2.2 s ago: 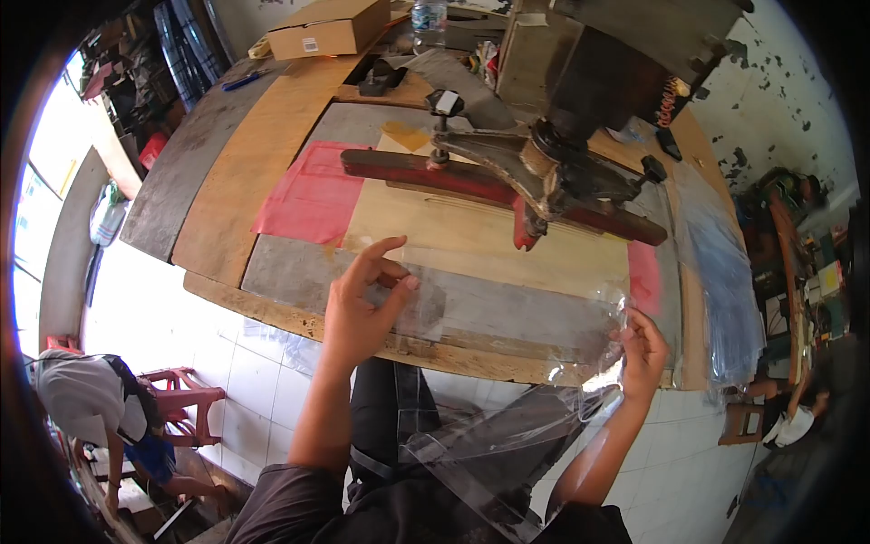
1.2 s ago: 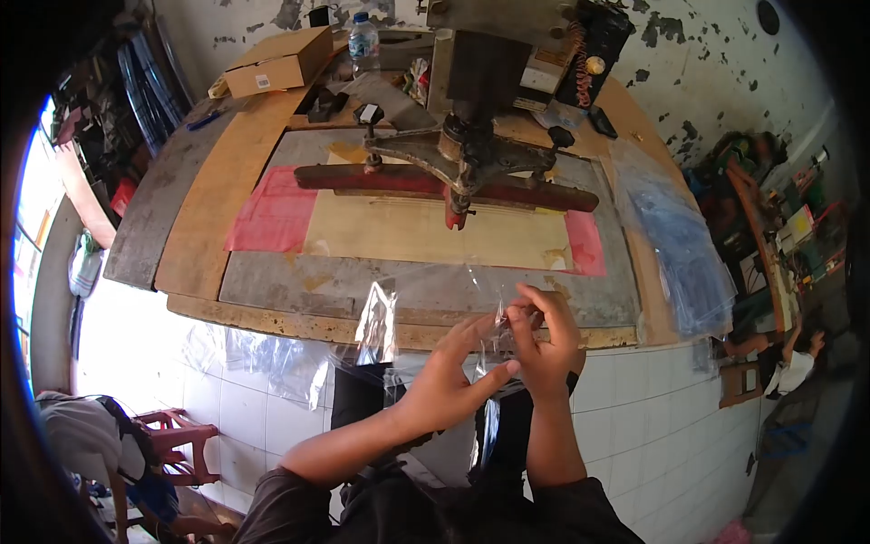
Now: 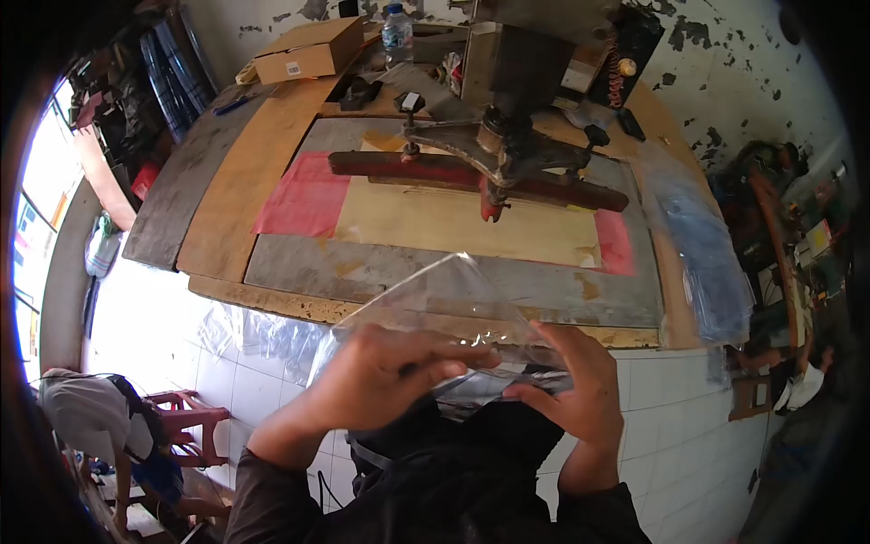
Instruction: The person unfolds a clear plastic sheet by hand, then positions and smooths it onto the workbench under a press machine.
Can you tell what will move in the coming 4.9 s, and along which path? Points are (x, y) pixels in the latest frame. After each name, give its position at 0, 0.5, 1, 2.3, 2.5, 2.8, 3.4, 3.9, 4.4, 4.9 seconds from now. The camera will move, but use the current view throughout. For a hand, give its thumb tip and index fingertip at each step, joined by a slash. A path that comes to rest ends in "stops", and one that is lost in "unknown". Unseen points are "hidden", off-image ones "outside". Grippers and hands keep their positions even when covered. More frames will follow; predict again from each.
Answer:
clear plastic sheet: (442, 347) (443, 357) (456, 376) (486, 394) (496, 389) (502, 382) (498, 360) (488, 334) stops
left hand: (462, 379)/(471, 334) (462, 383)/(477, 372) (494, 403)/(502, 388) (499, 376)/(491, 358) (479, 371)/(467, 349) (441, 358)/(452, 336) (423, 301)/(431, 290) (415, 273)/(415, 251) (405, 268)/(411, 248) (405, 267)/(410, 247)
right hand: (509, 381)/(538, 324) (519, 428)/(536, 355) (488, 411)/(499, 362) (521, 366)/(530, 346) (549, 351)/(558, 338) (589, 326)/(589, 321) (593, 292)/(590, 294) (591, 280)/(586, 283) stops

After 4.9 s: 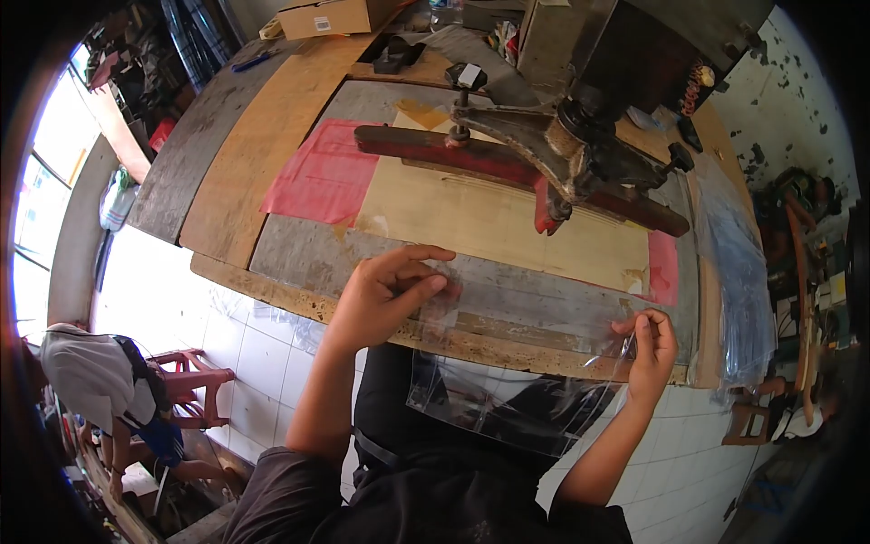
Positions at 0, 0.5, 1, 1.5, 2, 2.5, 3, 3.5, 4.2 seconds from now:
right hand: (643, 315)/(636, 316) (644, 318)/(636, 318) (641, 329)/(642, 308) (625, 343)/(636, 331) (639, 329)/(647, 330) (642, 326)/(648, 325) (643, 325)/(649, 324) (645, 327)/(668, 326) (651, 329)/(659, 319)

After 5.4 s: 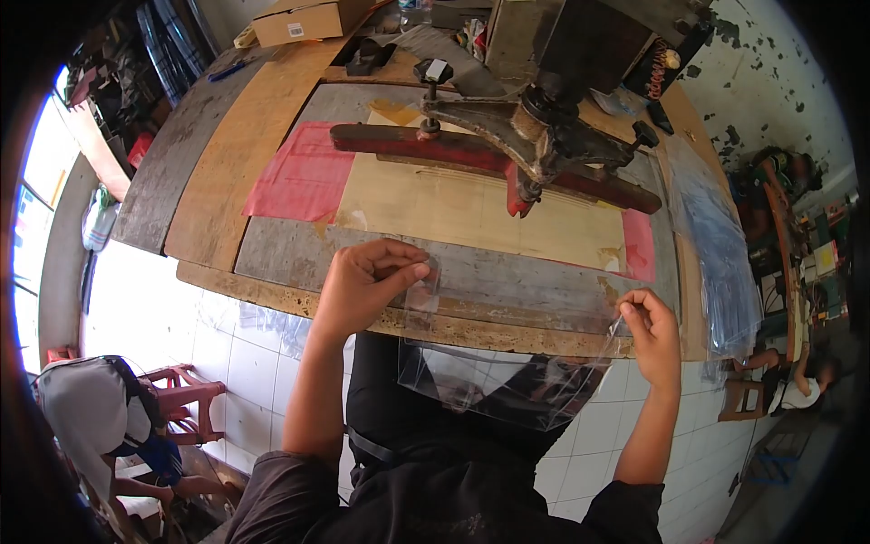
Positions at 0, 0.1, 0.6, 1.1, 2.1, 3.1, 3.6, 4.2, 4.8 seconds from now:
clear plastic sheet: (508, 347) (508, 347) (508, 347) (509, 347) (512, 344) (515, 349) (515, 350) (526, 343) (505, 306)
left hand: (422, 268)/(419, 260) (422, 268)/(419, 260) (422, 269)/(418, 262) (423, 270)/(421, 265) (419, 262)/(417, 255) (413, 286)/(413, 278) (421, 328)/(405, 336) (407, 267)/(405, 270) (420, 197)/(412, 183)
right hand: (625, 306)/(621, 306) (625, 306)/(621, 306) (625, 307)/(621, 306) (625, 307)/(621, 305) (628, 304)/(621, 303) (627, 321)/(622, 320) (615, 350)/(616, 345) (647, 293)/(647, 293) (594, 231)/(599, 226)

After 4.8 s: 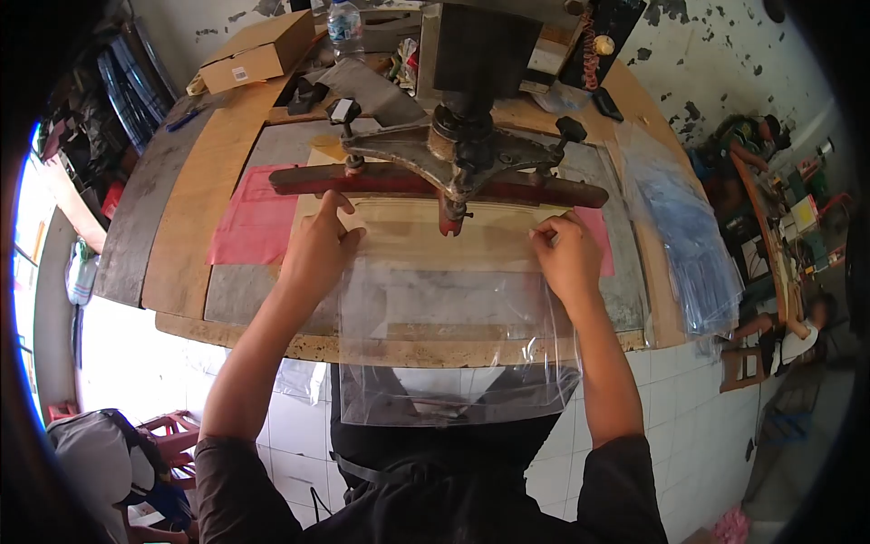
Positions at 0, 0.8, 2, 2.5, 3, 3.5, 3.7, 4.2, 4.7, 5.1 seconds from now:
right hand: (538, 235)/(543, 230) (538, 243)/(534, 232) (540, 227)/(534, 213) stops

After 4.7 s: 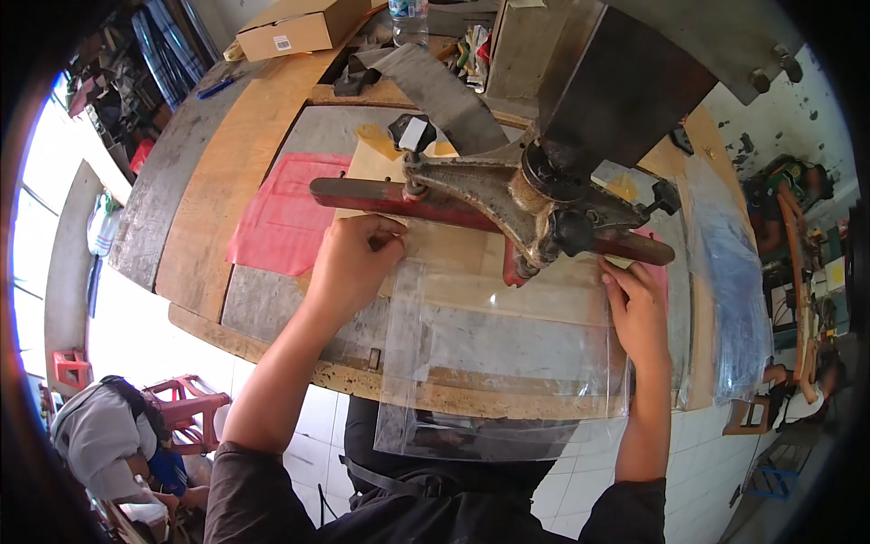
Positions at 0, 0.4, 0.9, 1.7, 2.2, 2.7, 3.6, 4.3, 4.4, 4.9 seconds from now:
left hand: (397, 245)/(397, 233) (396, 245)/(396, 233) outside unknown
right hand: (609, 278)/(606, 260) (610, 280)/(608, 264) (651, 354)/(647, 330) (678, 384)/(666, 356) (677, 381)/(664, 357) (672, 381)/(658, 360) (674, 384)/(652, 367) (674, 383)/(651, 368) unknown

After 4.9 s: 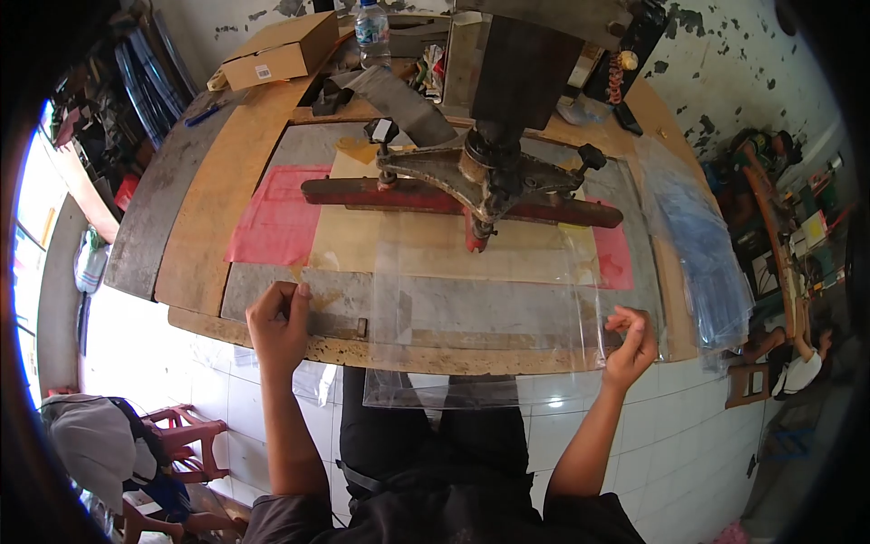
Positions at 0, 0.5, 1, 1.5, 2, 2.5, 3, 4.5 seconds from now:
clear plastic sheet: (480, 320) (480, 320) (483, 310) (484, 359) (464, 353) (474, 359) (478, 362) (489, 367)
left hand: (300, 285)/(300, 299) (302, 287)/(301, 299) (308, 290)/(301, 297) (362, 306)/(351, 284) (369, 298)/(367, 296) (379, 319)/(366, 303) (383, 329)/(376, 301) (376, 330)/(389, 316)
right hand: (639, 319)/(617, 311) (626, 299)/(617, 291) (575, 252)/(579, 249) (600, 299)/(596, 297) (588, 312)/(584, 300) (587, 319)/(594, 282) (589, 357)/(585, 302) (596, 344)/(602, 313)

